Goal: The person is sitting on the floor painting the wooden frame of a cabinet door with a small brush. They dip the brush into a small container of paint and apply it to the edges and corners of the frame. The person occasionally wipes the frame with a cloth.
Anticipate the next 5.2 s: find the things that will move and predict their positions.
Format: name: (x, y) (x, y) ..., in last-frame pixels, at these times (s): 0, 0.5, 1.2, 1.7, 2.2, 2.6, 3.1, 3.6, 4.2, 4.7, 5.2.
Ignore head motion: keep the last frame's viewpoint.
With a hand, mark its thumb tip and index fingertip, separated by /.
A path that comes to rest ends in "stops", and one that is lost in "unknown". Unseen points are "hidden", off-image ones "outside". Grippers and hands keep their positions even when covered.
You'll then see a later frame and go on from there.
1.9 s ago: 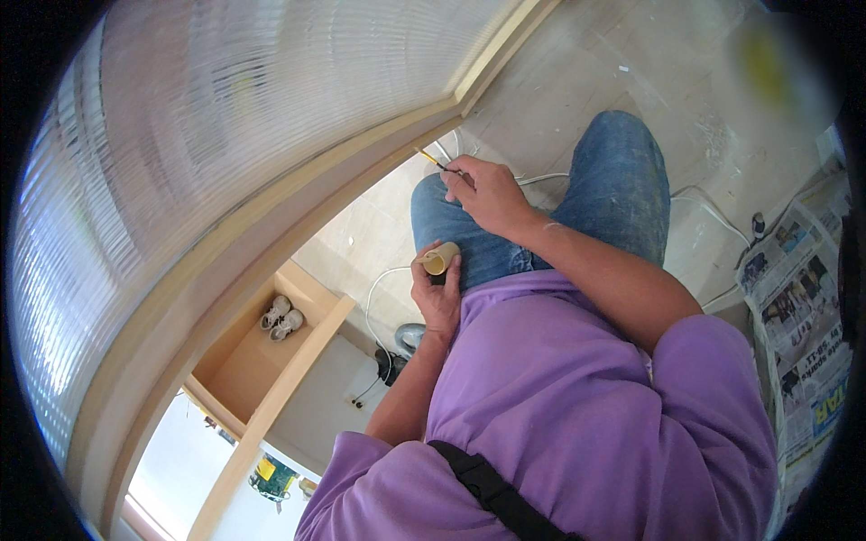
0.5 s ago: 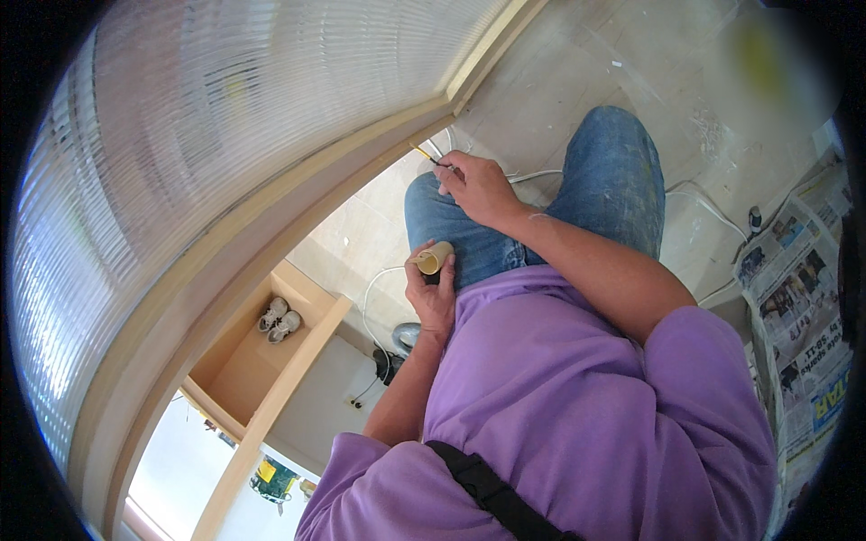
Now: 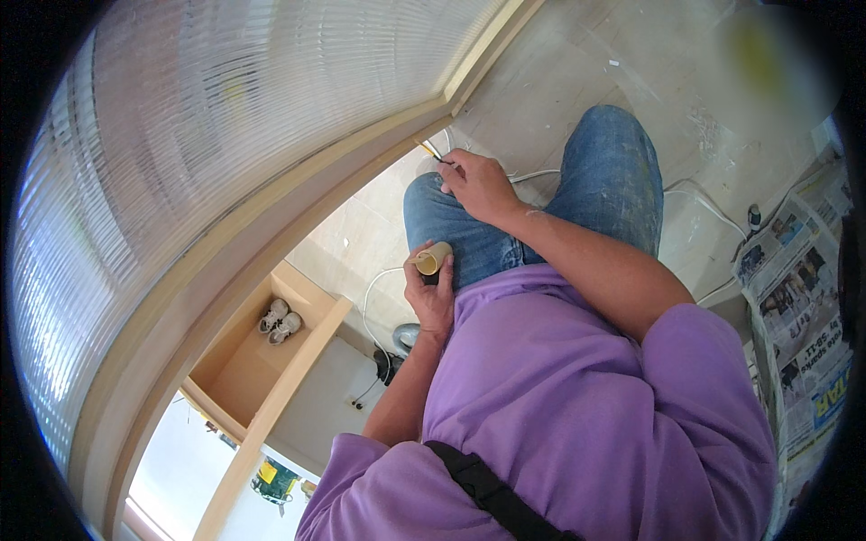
thin black-handled paintbrush: (445, 161) (456, 155) (447, 162) (450, 157) (447, 159) (443, 165) (431, 173) (433, 172) (441, 165) (432, 172) (420, 170)
right hand: (441, 167)/(445, 171) (451, 158)/(454, 162) (443, 164)/(446, 167) (446, 163)/(450, 164) (444, 164)/(448, 165) (437, 171)/(441, 172) (429, 178)/(432, 179) (434, 175)/(433, 172) (426, 157)/(416, 143) (413, 175)/(419, 138) (398, 187)/(404, 142)

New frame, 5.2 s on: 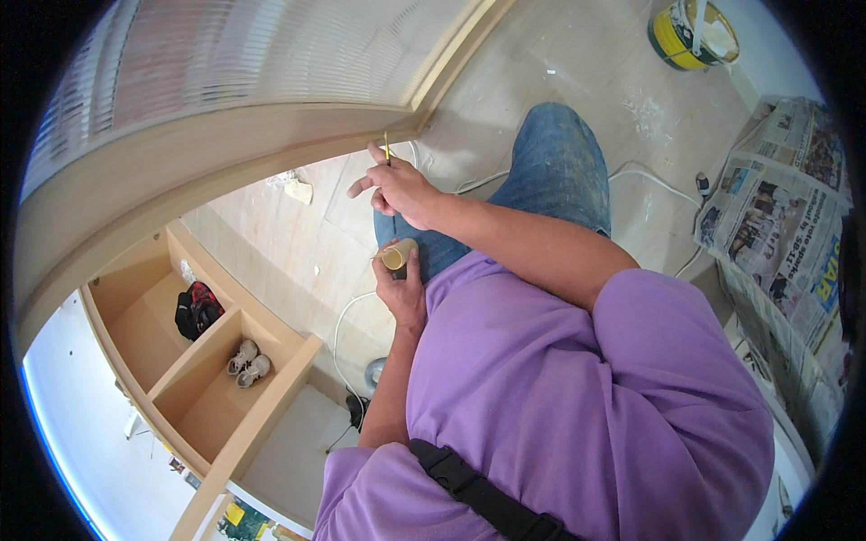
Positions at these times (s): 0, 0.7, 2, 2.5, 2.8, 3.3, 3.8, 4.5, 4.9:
thin black-handled paintbrush: (388, 165) (389, 183) (570, 140) (596, 119) (591, 121) (585, 126) (584, 129) (568, 105) (491, 182)
small cylindrical container of tan paint: (398, 254) (397, 252) (425, 235) (458, 206) (467, 202) (476, 197) (496, 168) (474, 156) (454, 187)
left hand: (413, 251)/(395, 244) (414, 249)/(395, 242) (447, 236)/(420, 218) (477, 212)/(455, 187) (485, 210)/(464, 181) (494, 208)/(474, 174) (511, 184)/(492, 145) (495, 168)/(469, 136) (469, 197)/(443, 164)
right hand: (370, 174)/(375, 145) (388, 185)/(371, 140) (571, 125)/(538, 119) (597, 113)/(583, 115) (596, 115)/(581, 117) (590, 119)/(579, 121) (590, 121)/(581, 123) (560, 111)/(554, 100) (481, 194)/(478, 176)

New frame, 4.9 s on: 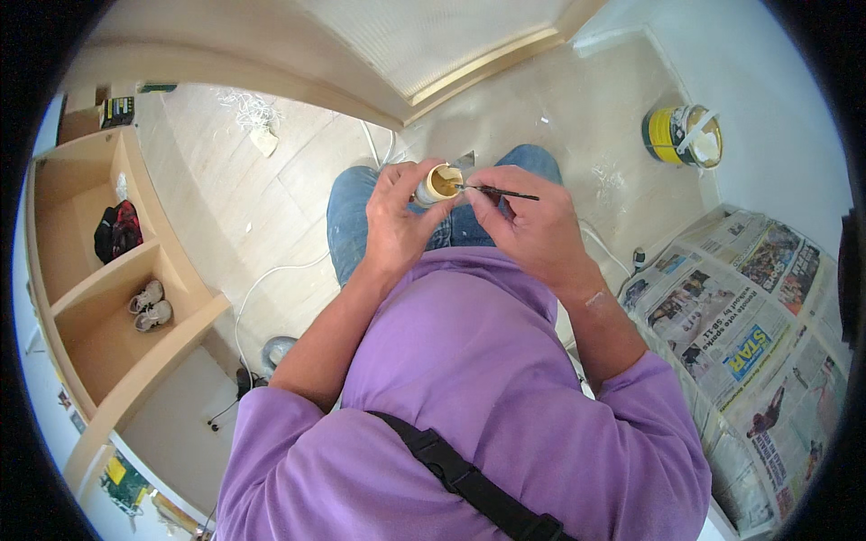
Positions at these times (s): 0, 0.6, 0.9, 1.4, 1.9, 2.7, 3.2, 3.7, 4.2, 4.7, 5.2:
thin black-handled paintbrush: (487, 191) (447, 220) (389, 223) (354, 207) (514, 179) (429, 158) stops
small cylindrical container of tan paint: (438, 185) (405, 204) (369, 208) (344, 196) (360, 204) (370, 197) stops
left hand: (447, 199)/(439, 161) (424, 219)/(400, 183) (386, 219)/(359, 188) (357, 209)/(337, 180) (370, 212)/(362, 189) (380, 208)/(373, 186) stops
right hand: (474, 198)/(478, 181) (432, 229)/(432, 211) (379, 229)/(377, 218) (345, 215)/(349, 206) (516, 168)/(511, 161) (423, 145)/(420, 150) stops

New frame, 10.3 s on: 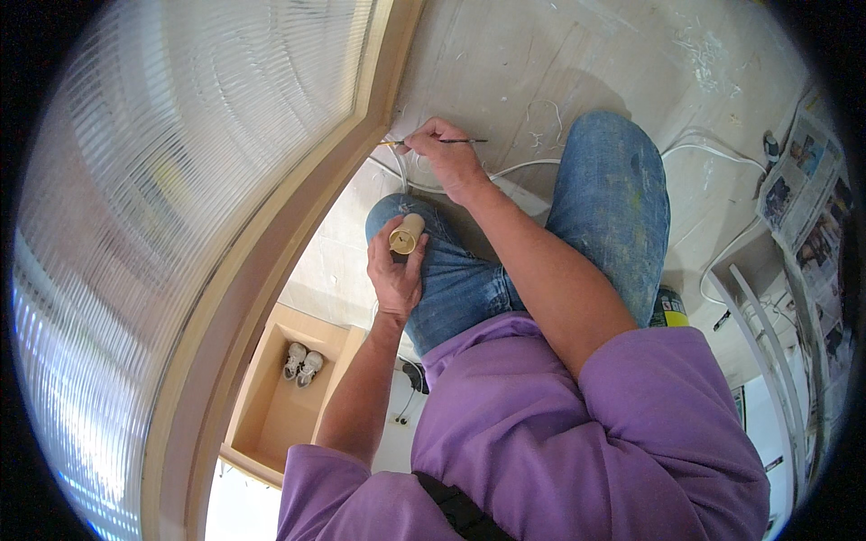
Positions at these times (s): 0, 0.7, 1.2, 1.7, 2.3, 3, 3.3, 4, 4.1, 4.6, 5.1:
thin black-handled paintbrush: (433, 141) (433, 141) (425, 147) (427, 145) (426, 145) (422, 150) (420, 153) (415, 151) (418, 149) (419, 150) (437, 140)
right hand: (406, 139)/(407, 141) (407, 139)/(406, 141) (403, 144)/(403, 149) (402, 143)/(402, 147) (401, 143)/(401, 148) (396, 150)/(398, 155) (395, 151)/(395, 156) (398, 144)/(396, 156) (400, 142)/(398, 154) (401, 141)/(399, 152) (422, 130)/(415, 140)

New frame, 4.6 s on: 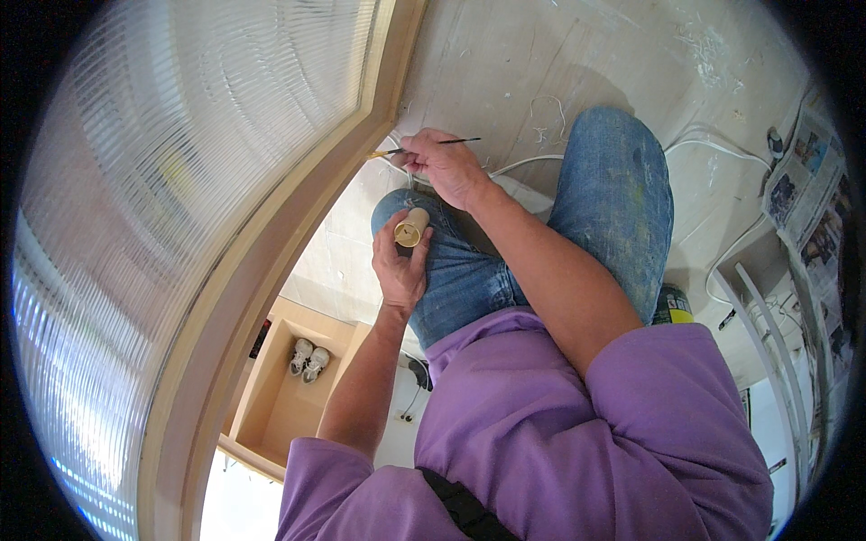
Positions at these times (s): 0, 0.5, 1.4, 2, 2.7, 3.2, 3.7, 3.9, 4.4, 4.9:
thin black-handled paintbrush: (424, 146) (442, 137) (423, 127) (404, 137) (425, 173) (426, 147) (416, 157) (415, 158) (414, 165) (413, 174)
small cylindrical container of tan paint: (411, 227) (411, 228) (413, 228) (413, 227) (398, 228) (383, 228) stops
left hand: (424, 231)/(403, 213) (424, 232)/(403, 213) (426, 232)/(406, 213) (425, 231)/(406, 214) (415, 228)/(392, 214) (399, 226)/(376, 216) stops
right hand: (406, 138)/(404, 148) (427, 126)/(419, 136) (410, 128)/(399, 120) (393, 141)/(384, 143) (416, 181)/(421, 181) (412, 149)/(400, 135) (391, 161)/(381, 132) (389, 162)/(379, 134) (392, 172)/(372, 149) (391, 180)/(366, 171)

